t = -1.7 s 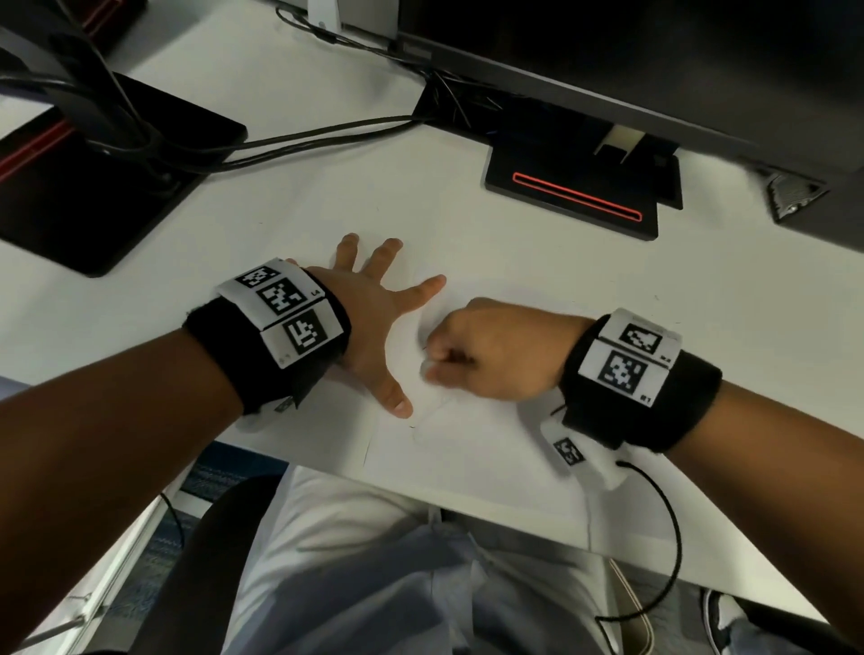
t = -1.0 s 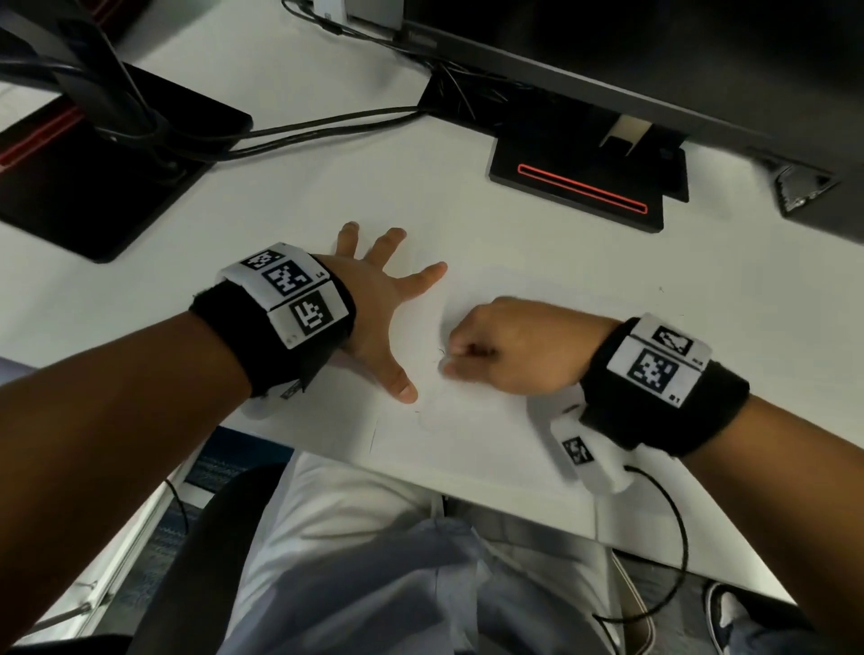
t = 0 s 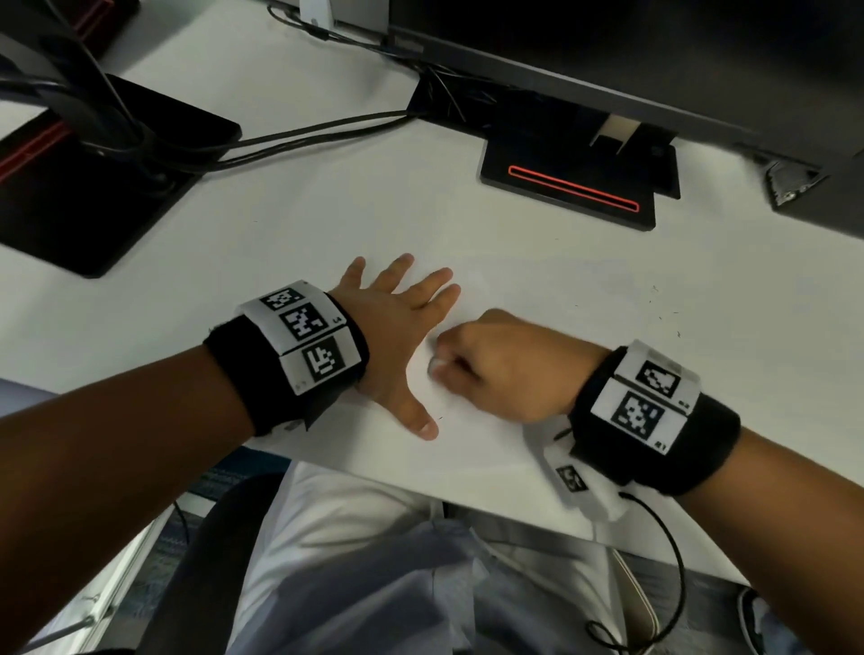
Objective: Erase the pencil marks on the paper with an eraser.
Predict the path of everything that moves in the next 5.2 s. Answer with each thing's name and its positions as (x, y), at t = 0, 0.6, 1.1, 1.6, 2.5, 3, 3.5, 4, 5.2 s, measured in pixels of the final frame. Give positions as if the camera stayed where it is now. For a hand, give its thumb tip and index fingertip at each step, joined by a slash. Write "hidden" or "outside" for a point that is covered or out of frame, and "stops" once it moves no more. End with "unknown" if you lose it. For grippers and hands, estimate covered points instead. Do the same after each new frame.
small white eraser: (433, 366) hidden hidden hidden hidden (475, 396) (472, 421) (488, 392) hidden
left hand: (433, 433)/(451, 286) (438, 438)/(450, 286) (444, 436)/(449, 284) (445, 435)/(449, 282) (453, 432)/(449, 278) (454, 427)/(449, 276) (456, 444)/(495, 320) (456, 453)/(497, 319) (449, 443)/(453, 271)
right hand: (438, 363)/(472, 383) (465, 323)/(496, 347) (460, 354)/(495, 372) (475, 343)/(505, 365) (491, 339)/(529, 364) (472, 391)/(514, 411) (473, 417)/(510, 441) (485, 389)/(520, 421) (456, 316)/(497, 338)

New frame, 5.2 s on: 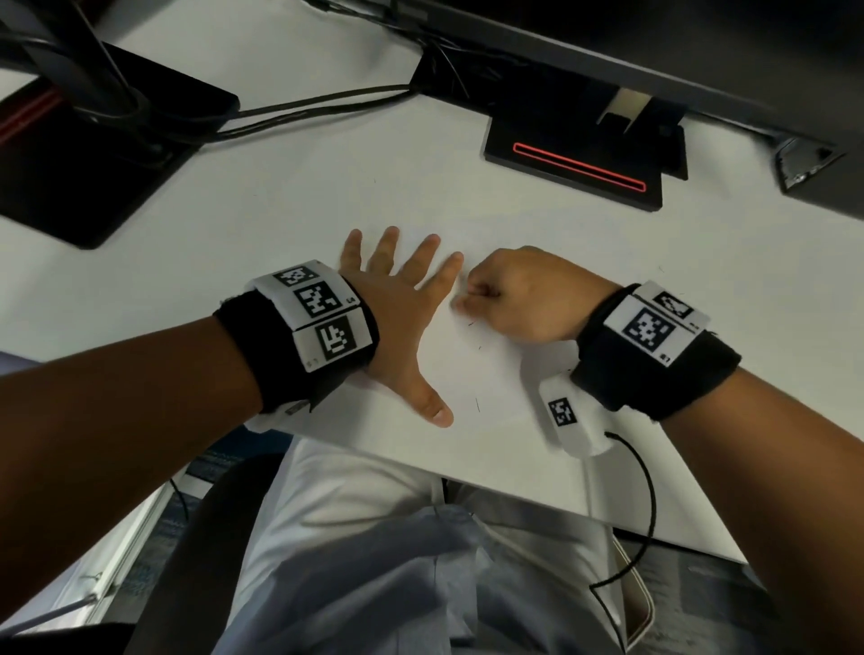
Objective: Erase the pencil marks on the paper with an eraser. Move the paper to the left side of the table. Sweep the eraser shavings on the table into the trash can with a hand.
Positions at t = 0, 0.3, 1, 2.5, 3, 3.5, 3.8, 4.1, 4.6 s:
white sheet of paper: (493, 331) (493, 331) (521, 316) (708, 133) (316, 143) (214, 236) (239, 223) stops
small white eraser: hidden hidden (679, 298) (852, 204) (492, 202) (274, 200) (283, 203) stops
left hand: (450, 420)/(456, 247) (450, 422)/(454, 253) (442, 308)/(437, 218) (521, 91)/outside (214, 161)/(195, 135) (125, 270)/(109, 273) (136, 243)/outside unknown
right hand: (458, 293)/(500, 316) (457, 293)/(497, 317) (676, 293)/(684, 337) (847, 208)/(830, 210) (415, 164)/(445, 172) (280, 195)/(282, 211) (331, 137)/(352, 163) unknown

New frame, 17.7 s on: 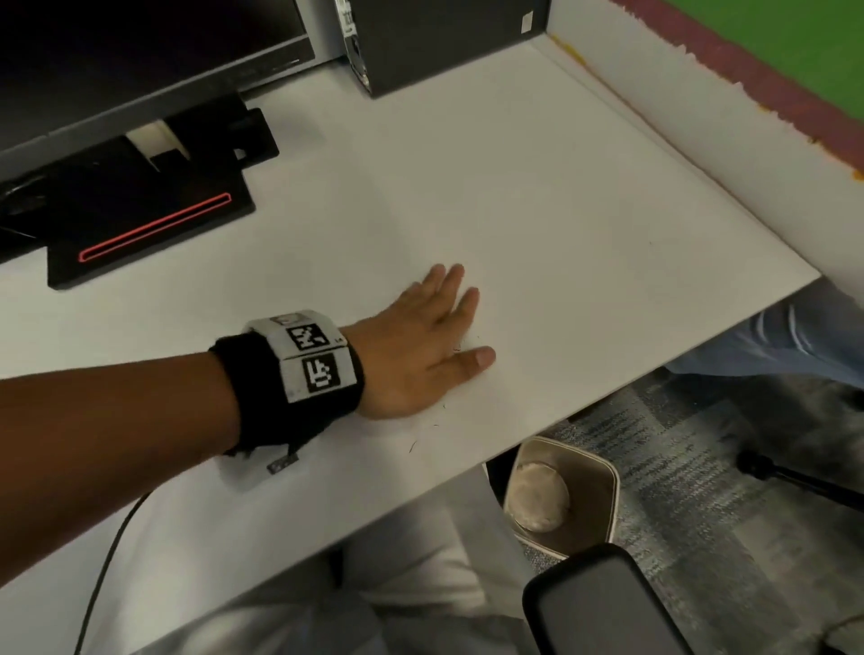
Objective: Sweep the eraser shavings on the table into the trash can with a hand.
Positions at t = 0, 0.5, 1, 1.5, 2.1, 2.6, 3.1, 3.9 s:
dark eraser shavings: hidden hidden (443, 384) (461, 385) (486, 385) (486, 385) (486, 385) hidden

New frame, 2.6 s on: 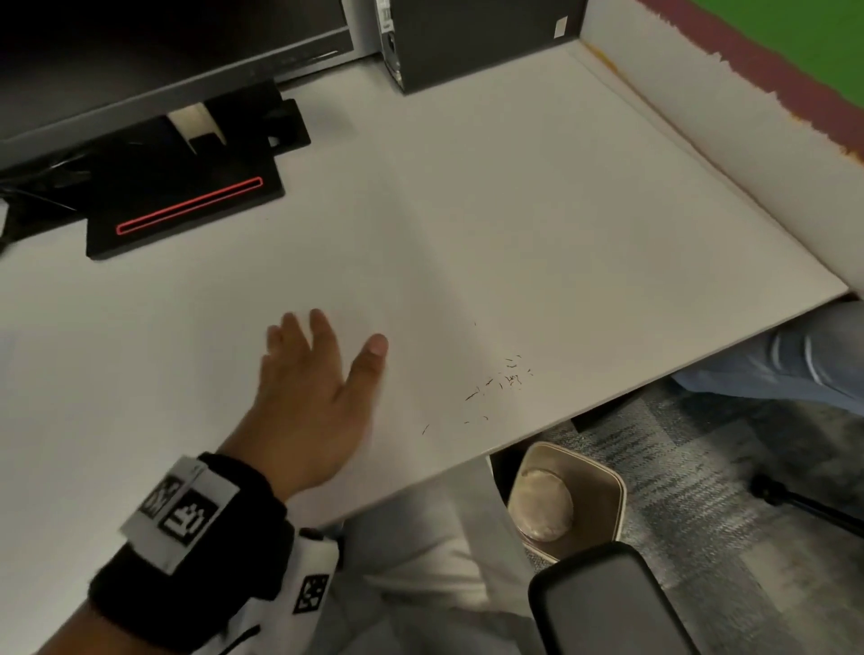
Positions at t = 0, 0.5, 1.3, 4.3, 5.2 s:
dark eraser shavings: (497, 384) (497, 384) hidden (521, 404) (521, 404)

